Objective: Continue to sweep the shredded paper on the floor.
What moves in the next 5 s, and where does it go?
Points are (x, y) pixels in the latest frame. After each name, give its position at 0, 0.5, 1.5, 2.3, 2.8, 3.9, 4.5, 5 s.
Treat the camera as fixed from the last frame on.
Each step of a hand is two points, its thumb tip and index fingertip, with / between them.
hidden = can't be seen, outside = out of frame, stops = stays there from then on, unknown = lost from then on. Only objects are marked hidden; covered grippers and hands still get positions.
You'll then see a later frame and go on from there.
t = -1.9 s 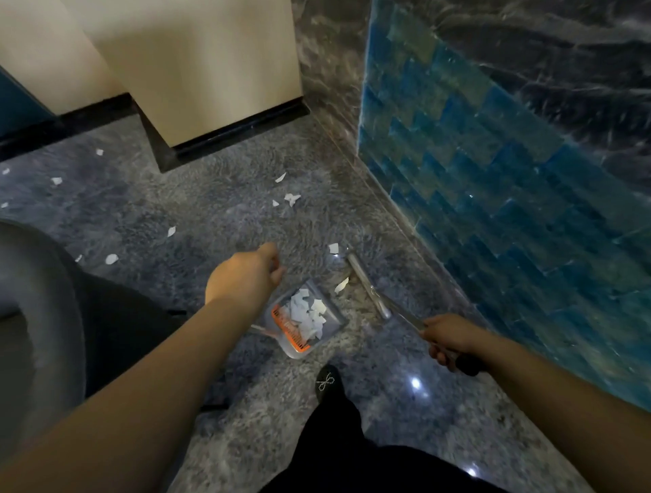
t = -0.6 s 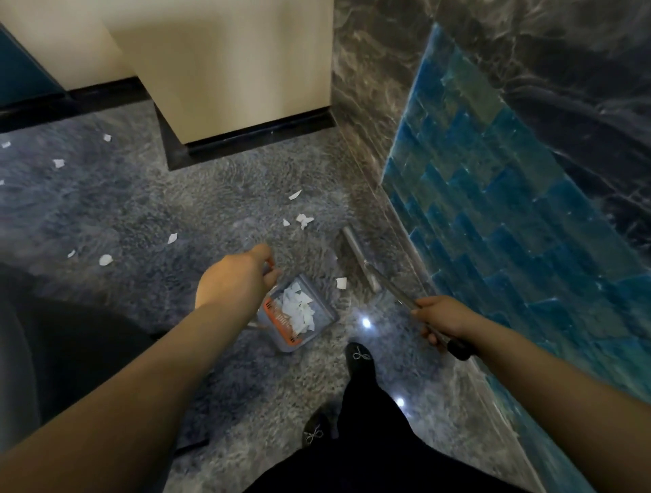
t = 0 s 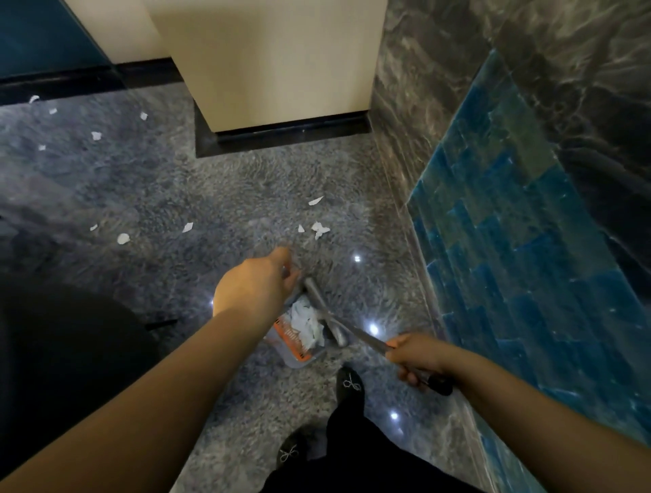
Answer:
broom with metal handle: (354, 331) (335, 293) (261, 276) (246, 245) (310, 169) (298, 165) (245, 127) (167, 110)
gray dustpan with orange comb: (299, 331) (270, 306) (179, 308) (168, 270) (226, 188) (246, 144) (177, 126) (81, 137)
pile of white paper scraps: (305, 323) (273, 300) (180, 303) (171, 264) (229, 184) (249, 142) (178, 122) (82, 134)
left hand: (293, 268)/(282, 268) (223, 268)/(210, 272) (131, 256)/(119, 263) (128, 231)/(114, 236) (199, 153)/(188, 155) (221, 112)/(211, 115) (125, 116)/(118, 120) (20, 124)/(13, 128)
right hand: (391, 357)/(388, 357) (375, 318)/(370, 320) (285, 289)/(287, 276) (279, 259)/(281, 251) (335, 183)/(331, 184) (326, 157)/(323, 162) (272, 127)/(269, 132) (194, 106)/(196, 106)

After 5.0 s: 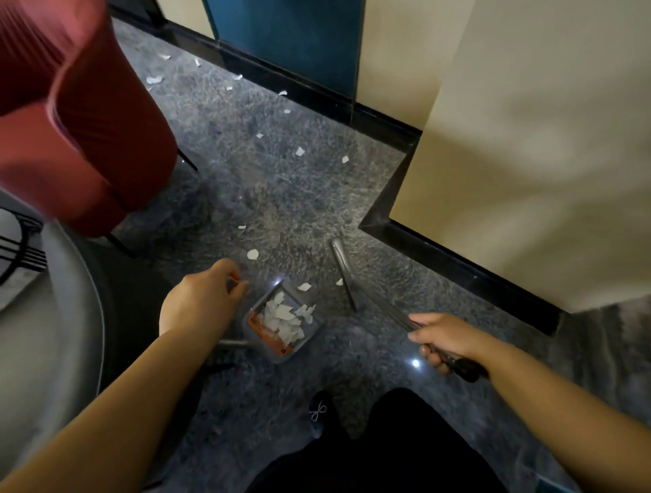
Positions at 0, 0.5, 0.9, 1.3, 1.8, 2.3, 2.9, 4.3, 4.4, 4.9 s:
broom with metal handle: (378, 301) (365, 255) (363, 242) (351, 256) (313, 295) (305, 282) (274, 212) (236, 204) (236, 201) (226, 176)
gray dustpan with orange comb: (282, 321) (262, 281) (266, 265) (266, 270) (258, 285) (241, 298) (200, 235) (175, 191) stops
pile of white paper scraps: (285, 318) (264, 278) (267, 260) (266, 267) (259, 282) (243, 293) (201, 232) (175, 188) stops
left hand: (243, 277)/(234, 281) (223, 234)/(213, 237) (227, 227)/(218, 231) (223, 243)/(214, 248) (229, 250)/(217, 255) (196, 258)/(185, 264) (154, 206)/(145, 212) (145, 160)/(134, 164) (143, 166)/(132, 170) (143, 172)/(132, 176)
right hand: (410, 335)/(409, 313) (387, 272)/(385, 267) (386, 255)/(378, 252) (377, 273)/(375, 265) (352, 302)/(346, 294) (347, 296)/(339, 286) (300, 217)/(298, 212) (265, 195)/(262, 199) (264, 194)/(262, 196) (248, 178)/(248, 181)

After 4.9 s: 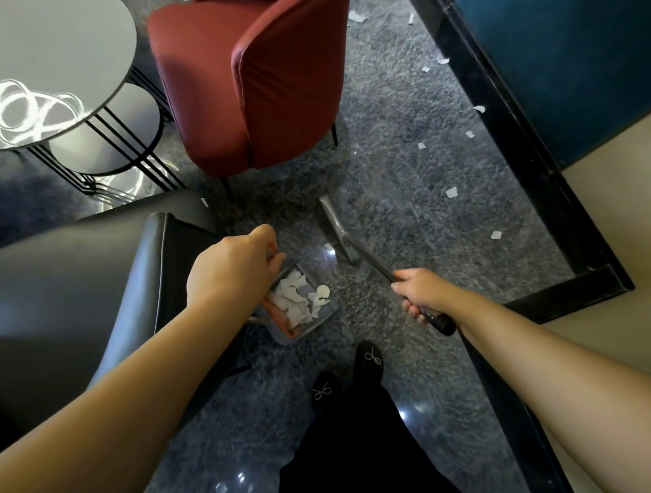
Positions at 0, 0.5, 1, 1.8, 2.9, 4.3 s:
broom with metal handle: (368, 257) (351, 262) (343, 310) (456, 268) (635, 198) (600, 130)
gray dustpan with orange comb: (296, 304) (302, 297) (295, 305) (387, 247) (586, 141) (541, 68)
pile of white paper scraps: (299, 299) (304, 292) (294, 302) (392, 244) (590, 140) (544, 65)
left hand: (280, 248)/(265, 248) (287, 249)/(271, 250) (284, 250)/(269, 250) (348, 196)/(334, 194) (593, 91)/(581, 86) (543, 6)/(528, 4)
right hand: (393, 284)/(388, 277) (379, 279)/(370, 271) (390, 341)/(382, 322) (491, 314)/(483, 296) outside/(648, 224) (623, 147)/(616, 153)

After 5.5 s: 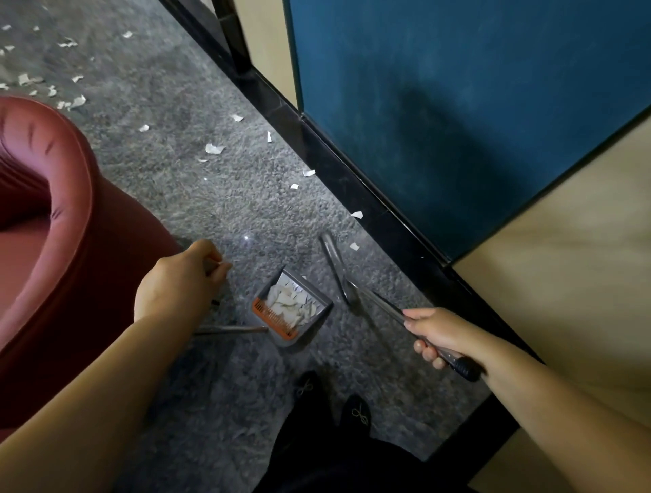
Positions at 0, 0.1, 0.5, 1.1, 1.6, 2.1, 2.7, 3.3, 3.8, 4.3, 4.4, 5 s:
broom with metal handle: (376, 299) (382, 287) (380, 241) (378, 195) (361, 193) (310, 256) (309, 233) (330, 207) (296, 251) (290, 243) (289, 232) (301, 140)
gray dustpan with orange comb: (290, 307) (284, 296) (258, 269) (261, 227) (257, 218) (238, 242) (225, 253) (234, 236) (227, 237) (218, 242) (214, 236) (213, 128)
pile of white paper scraps: (291, 303) (285, 292) (260, 265) (265, 225) (259, 216) (240, 240) (227, 251) (236, 234) (230, 235) (219, 241) (214, 235) (215, 125)
left hand: (229, 261)/(216, 262) (222, 249)/(208, 251) (222, 208)/(210, 210) (242, 178)/(230, 177) (233, 186)/(221, 185) (206, 212)/(193, 212) (198, 217)/(184, 217) (207, 215)/(191, 215) (206, 206)/(189, 204) (181, 218)/(167, 220) (170, 212)/(156, 215) (176, 107)/(164, 109)
right hand: (406, 322)/(402, 308) (406, 308)/(404, 296) (404, 261)/(406, 254) (393, 204)/(397, 200) (379, 202)/(383, 211) (339, 259)/(341, 256) (333, 244)/(337, 236) (346, 223)/(347, 226) (323, 263)/(319, 260) (317, 252)/(319, 246) (315, 242)/(318, 235) (317, 149)/(322, 146)

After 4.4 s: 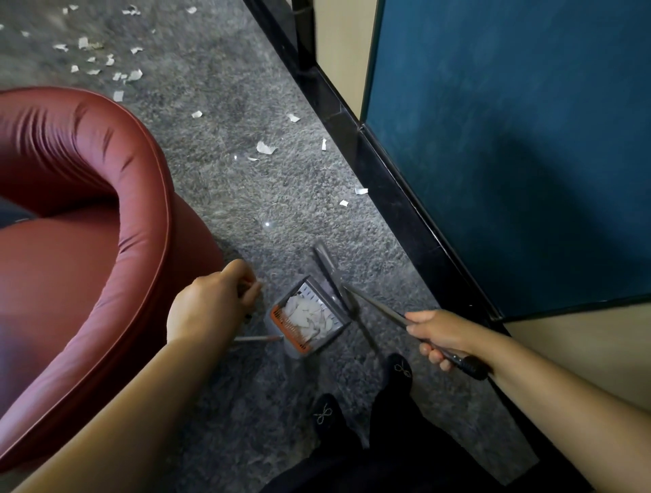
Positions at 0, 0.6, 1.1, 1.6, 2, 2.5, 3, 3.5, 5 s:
broom with metal handle: (374, 303) (396, 190) (405, 130) (377, 132) (358, 115) (340, 68) (341, 38) (325, 36) (244, 39)
gray dustpan with orange comb: (307, 317) (315, 178) (337, 109) (334, 94) (313, 82) (278, 50) (282, 8) outside (179, 9)
pile of white paper scraps: (308, 316) (318, 175) (338, 107) (337, 93) (315, 81) (279, 48) (284, 7) outside (180, 9)
left hand: (262, 282)/(246, 282) (279, 149)/(265, 150) (321, 72)/(310, 73) (317, 53)/(306, 55) (287, 45)/(276, 48) (250, 20)/(239, 23) outside outside outside
right hand: (408, 327)/(405, 311) (416, 207)/(418, 200) (423, 138)/(421, 144) (402, 140)/(398, 150) (384, 119)/(376, 126) (359, 72)/(362, 75) (357, 42)/(354, 49) (345, 32)/(341, 42) (259, 35)/(262, 45)

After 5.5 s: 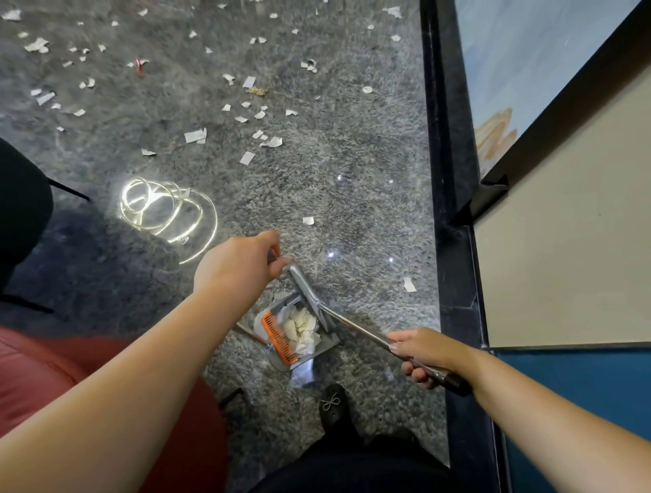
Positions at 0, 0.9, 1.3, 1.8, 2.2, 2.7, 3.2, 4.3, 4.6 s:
broom with metal handle: (351, 324) (487, 273) (481, 264) (465, 240) (447, 205) (382, 175) (336, 158) (243, 100) (205, 104)
gray dustpan with orange comb: (295, 330) (412, 254) (446, 229) (442, 220) (411, 198) (306, 167) (260, 146) (189, 91) (133, 104)
pile of white paper scraps: (301, 328) (414, 254) (449, 228) (447, 220) (415, 196) (310, 165) (262, 143) (189, 88) (132, 102)
left hand: (286, 253)/(270, 252) (409, 204)/(396, 201) (452, 173)/(437, 171) (414, 173)/(401, 172) (372, 160)/(360, 160) (261, 131)/(250, 131) (227, 107)/(216, 109) (126, 81)/(116, 87) (62, 94)/(51, 101)
right hand: (390, 345)/(383, 332) (511, 300)/(502, 296) (505, 283)/(497, 277) (502, 257)/(485, 252) (481, 224)/(470, 216) (407, 188)/(403, 186) (352, 162)/(351, 163) (270, 95)/(262, 101) (230, 99)/(221, 104)

